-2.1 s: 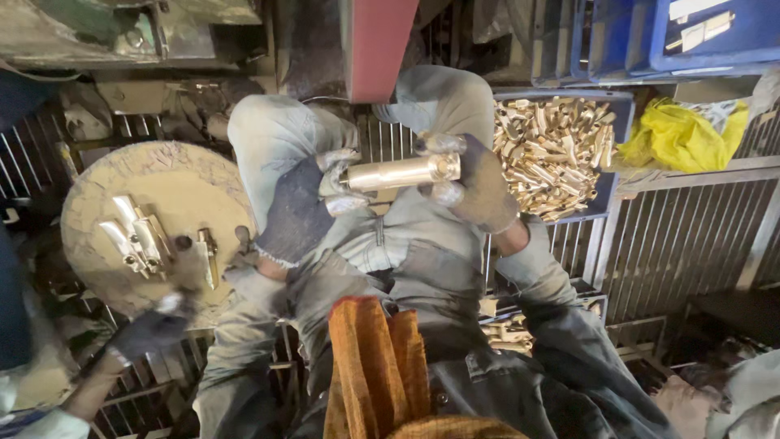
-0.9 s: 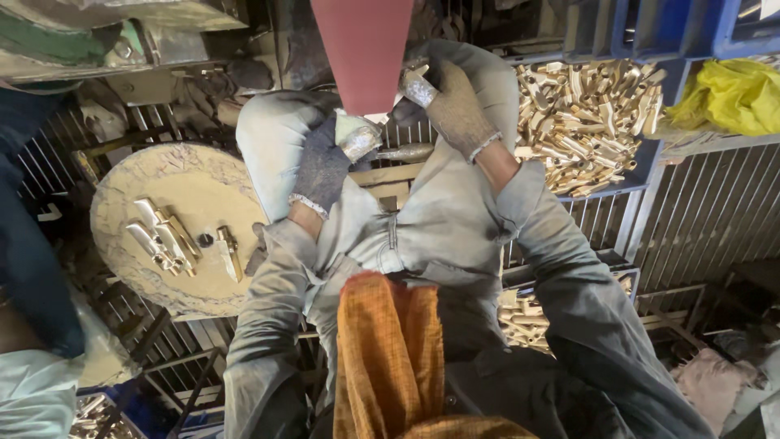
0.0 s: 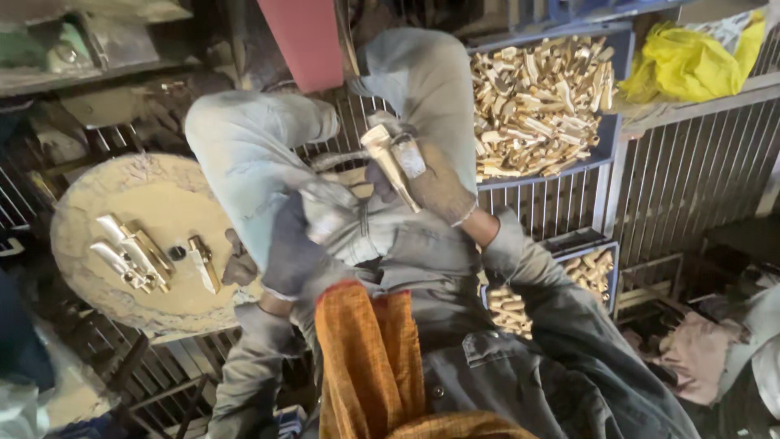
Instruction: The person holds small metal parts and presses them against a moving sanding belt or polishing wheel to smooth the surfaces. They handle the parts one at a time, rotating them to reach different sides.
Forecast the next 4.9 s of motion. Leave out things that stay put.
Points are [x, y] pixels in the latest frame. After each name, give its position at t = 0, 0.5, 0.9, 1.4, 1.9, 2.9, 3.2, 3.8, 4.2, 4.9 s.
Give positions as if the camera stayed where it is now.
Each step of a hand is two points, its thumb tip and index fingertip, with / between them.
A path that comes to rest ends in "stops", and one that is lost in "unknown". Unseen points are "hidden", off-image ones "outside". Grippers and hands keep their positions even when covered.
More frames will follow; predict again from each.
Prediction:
brass faucet body: [389, 165] [340, 210] [354, 203] [346, 139] [342, 99] [357, 90] [357, 189] [363, 191] [356, 121] [343, 99]
left hand: [349, 224]/[338, 196] [283, 211]/[297, 197] [301, 240]/[307, 214] [306, 168]/[295, 143] [302, 118]/[296, 108] [301, 114]/[301, 105] [303, 202]/[293, 168] [307, 214]/[296, 173] [311, 147]/[316, 132] [302, 114]/[307, 104]
right hand: [394, 152]/[376, 160] [376, 234]/[351, 184] [381, 218]/[383, 166] [367, 152]/[371, 108] [355, 104]/[367, 72] [346, 80]/[355, 72] [384, 205]/[380, 159] [390, 213]/[392, 159] [373, 135]/[381, 100] [355, 100]/[365, 76]

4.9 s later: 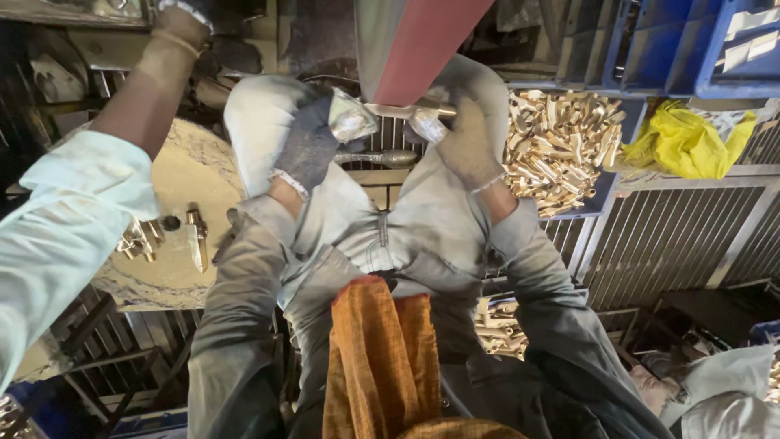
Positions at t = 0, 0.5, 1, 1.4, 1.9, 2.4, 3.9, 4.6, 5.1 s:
brass faucet body: [400, 111] [400, 115] [396, 112] [393, 115] [387, 176] [377, 230] [383, 127] [386, 196] [384, 229]
left hand: [357, 117]/[361, 108] [361, 117]/[366, 109] [357, 119]/[361, 113] [351, 120]/[357, 111] [338, 172]/[351, 151] [352, 205]/[370, 185] [351, 124]/[358, 103] [365, 199]/[383, 170] [375, 255]/[394, 205]
right hand: [415, 115]/[426, 93] [413, 109]/[421, 93] [408, 106]/[419, 92] [408, 105]/[415, 94] [401, 207]/[406, 171] [386, 284]/[376, 230] [378, 132]/[367, 131] [384, 241]/[378, 192] [397, 270]/[383, 227]

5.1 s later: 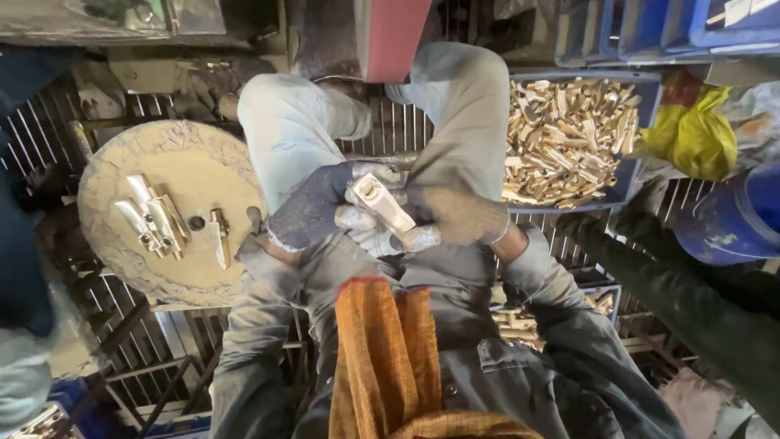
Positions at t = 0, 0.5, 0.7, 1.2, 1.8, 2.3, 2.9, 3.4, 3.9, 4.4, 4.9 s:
brass faucet body: [385, 205] [391, 165] [384, 132] [380, 123] [395, 150] [433, 182] [399, 193] [387, 187] [403, 152] [402, 106] [399, 99]
left hand: [375, 224]/[392, 178] [396, 187]/[388, 141] [387, 147]/[379, 116] [379, 118]/[373, 110] [395, 158]/[393, 121] [373, 186]/[396, 181] [364, 214]/[363, 174] [363, 193]/[363, 151] [377, 157]/[378, 125] [387, 129]/[384, 105] [376, 108]/[380, 95]
right hand: [401, 246]/[387, 207] [401, 186]/[391, 157] [376, 173]/[374, 152] [369, 160]/[375, 142] [381, 178]/[389, 161] [402, 199]/[394, 170] [431, 193]/[415, 184] [410, 214]/[418, 182] [420, 196]/[446, 178] [397, 122]/[430, 136] [399, 121]/[422, 122]

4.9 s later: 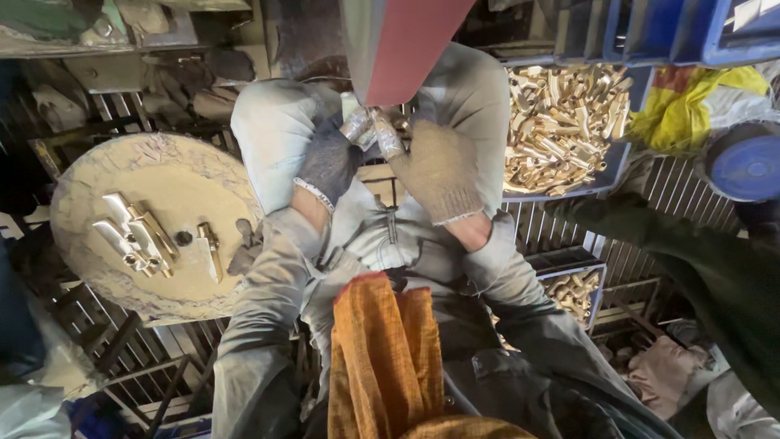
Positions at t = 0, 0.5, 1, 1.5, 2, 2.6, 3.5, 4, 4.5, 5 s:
brass faucet body: [390, 118] [389, 123] [386, 128] [378, 127] [379, 135] [389, 201] hidden hidden hidden hidden
left hand: [366, 125]/[369, 110] [371, 146]/[366, 121] [354, 123]/[362, 114] [371, 153]/[362, 126] [369, 169]/[361, 140] [367, 224]/[369, 190] [364, 253]/[361, 215] [187, 273]/[160, 270] [213, 260]/[191, 256] [204, 248]/[193, 252]
right hand: [391, 146]/[415, 145] [389, 151]/[411, 148] [375, 180]/[408, 160] [382, 163]/[404, 155] [378, 168]/[402, 162] [425, 226]/[431, 185] [693, 152]/[762, 148] unknown

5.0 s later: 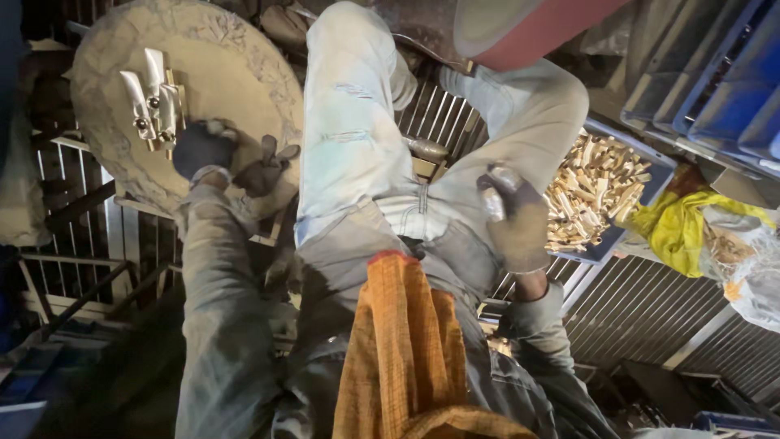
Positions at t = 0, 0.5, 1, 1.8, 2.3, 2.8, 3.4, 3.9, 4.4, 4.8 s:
brass faucet body: [219, 129] [265, 86] [412, 142] [462, 166] [472, 166] [458, 164] [348, 126] [225, 144] [232, 140] [232, 140]
left hand: [226, 129]/[211, 128] [247, 95]/[233, 67] [417, 154]/[414, 114] [418, 174]/[430, 121] [427, 166]/[440, 120] [430, 178]/[436, 124] [332, 166]/[312, 127] [233, 174]/[207, 164] [145, 146]/[110, 136] [136, 121]/[112, 112]
right hand: [486, 193]/[492, 174] [440, 174]/[432, 157] [468, 148]/[424, 153] [486, 194]/[496, 148] [490, 189]/[509, 147] [477, 191]/[490, 146] [469, 162]/[476, 137] [448, 165]/[451, 145] [447, 166]/[450, 145] [441, 163]/[446, 143]

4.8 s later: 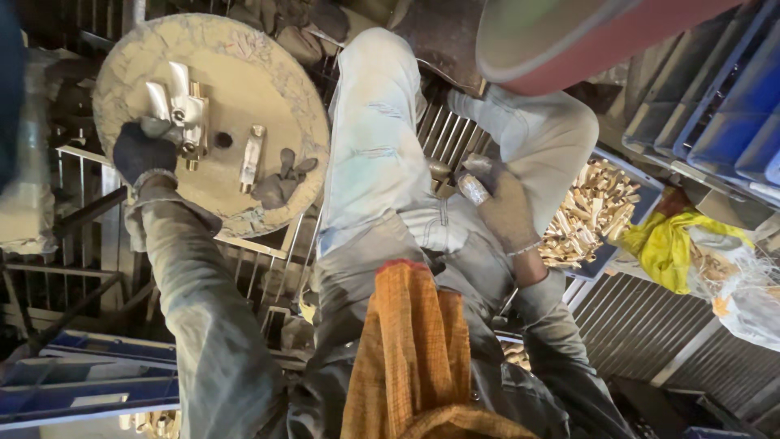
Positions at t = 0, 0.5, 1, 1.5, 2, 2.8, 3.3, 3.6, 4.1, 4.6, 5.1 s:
brass faucet body: [161, 112] [158, 127] [216, 152] [431, 217] [499, 187] [505, 147] [501, 89] [502, 85] [500, 83] [519, 120] [495, 172]
left hand: [168, 125]/[147, 115] [170, 140]/[160, 136] [229, 178]/[223, 162] [412, 177]/[432, 171] [440, 172]/[448, 148] [479, 161]/[479, 115] [476, 104]/[460, 88] [484, 97]/[480, 88] [476, 91]/[476, 86] [486, 128]/[484, 87] [452, 177]/[456, 152]
right hand: [462, 179]/[467, 160] [461, 180]/[467, 161] [462, 175]/[462, 151] [467, 217]/[443, 167] [519, 203]/[530, 168] [534, 168]/[547, 128] [528, 82]/[548, 63] [542, 67]/[544, 50] [549, 45]/[537, 50] [558, 124]/[556, 94] [511, 184]/[503, 152]

